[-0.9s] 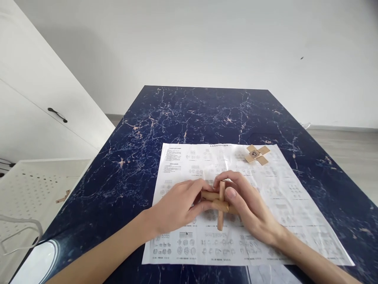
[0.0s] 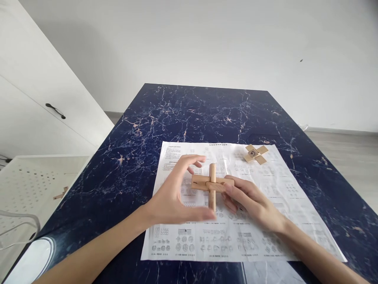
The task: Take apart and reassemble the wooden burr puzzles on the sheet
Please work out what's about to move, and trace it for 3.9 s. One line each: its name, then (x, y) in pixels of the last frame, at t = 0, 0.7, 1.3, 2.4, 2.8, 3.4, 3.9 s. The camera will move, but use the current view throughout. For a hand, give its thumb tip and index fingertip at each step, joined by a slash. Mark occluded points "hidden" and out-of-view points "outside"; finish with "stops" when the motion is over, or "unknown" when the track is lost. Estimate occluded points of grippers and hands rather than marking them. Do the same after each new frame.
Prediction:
flat notched wooden slat marked 1: (207, 182) (206, 192) (206, 192) (212, 195) (210, 196) (209, 193) (211, 185)
flat slotted wooden slat marked 2: (215, 187) (217, 199) (217, 198) (204, 197) (205, 197) (206, 192) (194, 183)
flat notched wooden slat marked 3: (213, 190) (212, 197) (213, 198) (209, 203) (207, 204) (207, 203) (209, 201)
left hand: (219, 212)/(209, 162) (220, 231)/(220, 171) (223, 233)/(220, 170) (217, 225)/(218, 173) (216, 229)/(217, 175) (215, 228)/(217, 175) (225, 222)/(206, 169)
right hand: (223, 183)/(229, 205) (223, 193)/(231, 212) (224, 194)/(230, 212) (222, 195)/(218, 194) (221, 196)/(215, 197) (223, 196)/(218, 196) (214, 196)/(215, 203)

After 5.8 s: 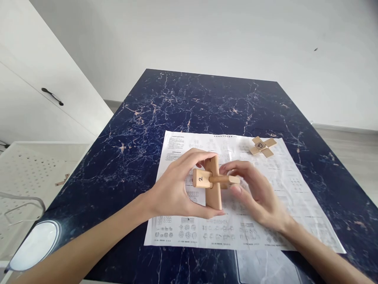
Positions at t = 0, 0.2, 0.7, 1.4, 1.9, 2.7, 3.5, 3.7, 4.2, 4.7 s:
flat notched wooden slat marked 1: (214, 186) (213, 190) (210, 191) (211, 191) (212, 194) (212, 189) (208, 180) (209, 178) (205, 168) (189, 157)
flat slotted wooden slat marked 2: (204, 179) (208, 185) (210, 187) (223, 184) (221, 183) (218, 175) (216, 173) (218, 173) (240, 149) (228, 165)
flat notched wooden slat marked 3: (224, 180) (220, 186) (218, 187) (206, 184) (202, 183) (201, 176) (226, 178) (229, 177) (244, 154) (234, 167)
left hand: (225, 221)/(223, 159) (221, 218)/(223, 166) (219, 219)/(217, 169) (221, 220)/(218, 167) (225, 226)/(218, 171) (225, 217)/(216, 164) (220, 186)/(216, 177) (222, 189)/(217, 180) (214, 186)/(204, 151) (204, 187)/(207, 134)
right hand: (231, 186)/(224, 177) (227, 192)/(227, 183) (225, 188)/(225, 188) (225, 188)/(221, 192) (225, 191)/(222, 199) (225, 186)/(222, 190) (231, 180)/(230, 196) (233, 179)/(230, 192) (250, 157)/(244, 171) (236, 167)/(237, 183)

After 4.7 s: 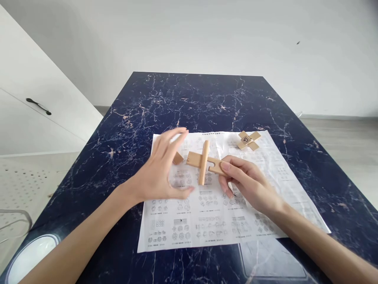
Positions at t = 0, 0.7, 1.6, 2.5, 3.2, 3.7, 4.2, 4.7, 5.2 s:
flat notched wooden slat marked 1: (177, 159) (177, 159) (170, 153) (172, 159) (150, 145) stops
flat slotted wooden slat marked 2: (204, 163) (181, 161) (158, 160) hidden (142, 151) stops
flat notched wooden slat marked 3: (210, 164) (215, 157) (191, 156) (178, 153) (157, 139) stops
square notched wooden bar marked 1: (249, 140) (249, 140) (249, 140) (249, 140) (249, 140) (249, 140) (249, 140) (244, 145) (205, 184)
square notched wooden bar marked 2: (246, 140) (246, 140) (246, 140) (246, 140) (246, 140) (246, 140) (244, 141) (242, 142) (208, 178)
square notched wooden bar marked 3: (251, 144) (251, 144) (251, 144) (251, 144) (251, 144) (251, 144) (251, 144) (245, 147) (203, 192)
left hand: (193, 186)/(190, 133) (191, 179)/(188, 142) (178, 173)/(170, 137) (186, 161)/(184, 151) (181, 159)/(183, 152) (194, 180)/(193, 182) (194, 180)/(194, 181) (193, 180)/(194, 183) (211, 200)/(209, 163)
right hand: (220, 164)/(223, 179) (228, 154)/(229, 169) (209, 173)/(203, 154) (210, 173)/(201, 160) (210, 172)/(203, 166) (210, 172)/(202, 171) (239, 150)/(233, 145) (235, 146)/(236, 135) (207, 193)/(199, 166)

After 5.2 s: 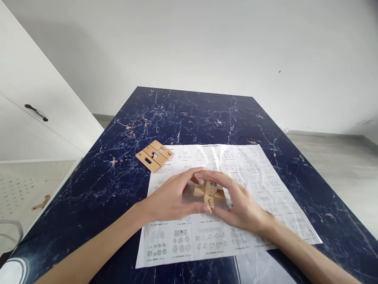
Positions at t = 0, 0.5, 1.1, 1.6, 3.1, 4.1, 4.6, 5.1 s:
square notched wooden bar marked 1: (208, 193) (212, 187) (206, 174) (207, 176) (207, 179) (209, 182) (211, 201) (214, 200)
square notched wooden bar marked 2: (211, 187) (208, 182) (201, 171) (203, 171) (202, 189) (202, 192) (203, 189) (204, 189)
square notched wooden bar marked 3: (209, 199) (211, 197) (206, 179) (209, 176) (200, 185) (205, 186) (213, 189) (214, 187)
left hand: (214, 208)/(211, 173) (211, 190)/(215, 182) (206, 179)/(205, 163) (205, 178)/(203, 171) (210, 192)/(207, 183) (211, 188)/(204, 192) (206, 176)/(203, 220) (210, 178)/(208, 214)
right hand: (209, 203)/(203, 175) (210, 200)/(205, 171) (209, 188)/(212, 182) (214, 184)/(211, 179) (210, 187)/(214, 198) (213, 190)/(210, 192) (215, 195)/(213, 194) (216, 191)/(221, 202)

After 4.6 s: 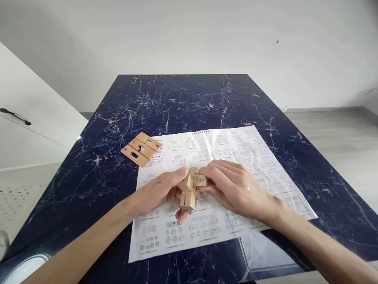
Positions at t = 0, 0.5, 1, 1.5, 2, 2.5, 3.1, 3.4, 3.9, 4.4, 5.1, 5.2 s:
square notched wooden bar marked 1: (188, 198) (191, 198) (186, 201) (184, 191) (184, 184) (189, 166) (184, 163) (183, 165) (178, 166) (170, 159) (176, 173) (173, 173)
square notched wooden bar marked 2: (188, 182) (189, 182) (189, 186) (187, 176) (189, 169) (197, 156) (200, 167) (201, 169) (201, 172) (207, 150) (190, 164) (187, 165)
square notched wooden bar marked 3: (198, 181) (200, 178) (198, 180) (196, 173) (192, 163) (180, 156) (190, 157) (191, 160) (189, 174) (190, 162) (182, 167) (178, 167)
left hand: (189, 168)/(189, 215) (193, 170)/(195, 207) (190, 170)/(200, 203) (189, 162)/(189, 186) (183, 159)/(184, 181) (176, 154)/(182, 172) (189, 167)/(196, 165) (189, 171)/(199, 169) (180, 177)/(206, 165) (177, 162)/(170, 146) (191, 181)/(181, 155) (191, 180)/(180, 153)
right hand: (200, 188)/(200, 185) (202, 183)/(209, 193) (198, 186)/(198, 189) (192, 183)/(201, 188) (194, 185)/(199, 182) (203, 164)/(206, 164) (198, 174)/(197, 182) (200, 176)/(199, 186) (200, 176)/(194, 180) (210, 157)/(211, 160) (199, 177)/(192, 168) (199, 178)/(190, 169)

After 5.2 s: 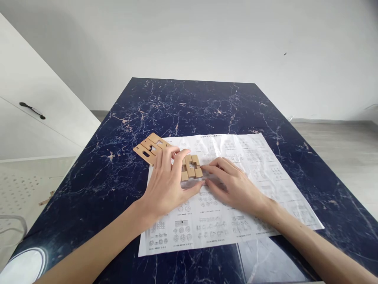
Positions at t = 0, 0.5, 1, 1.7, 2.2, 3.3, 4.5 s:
square notched wooden bar marked 1: (184, 172) (184, 179) (157, 180) (147, 174) (140, 176) stops
square notched wooden bar marked 2: (197, 166) (196, 170) (170, 167) (156, 161) (152, 164) stops
square notched wooden bar marked 3: (190, 166) (190, 173) (163, 173) (151, 168) (146, 170) stops
left hand: (201, 180)/(192, 154) (204, 184)/(203, 161) (175, 178)/(167, 153) (163, 169)/(145, 149) (206, 191)/(200, 191) (204, 197)/(196, 201) (204, 195)/(195, 200)

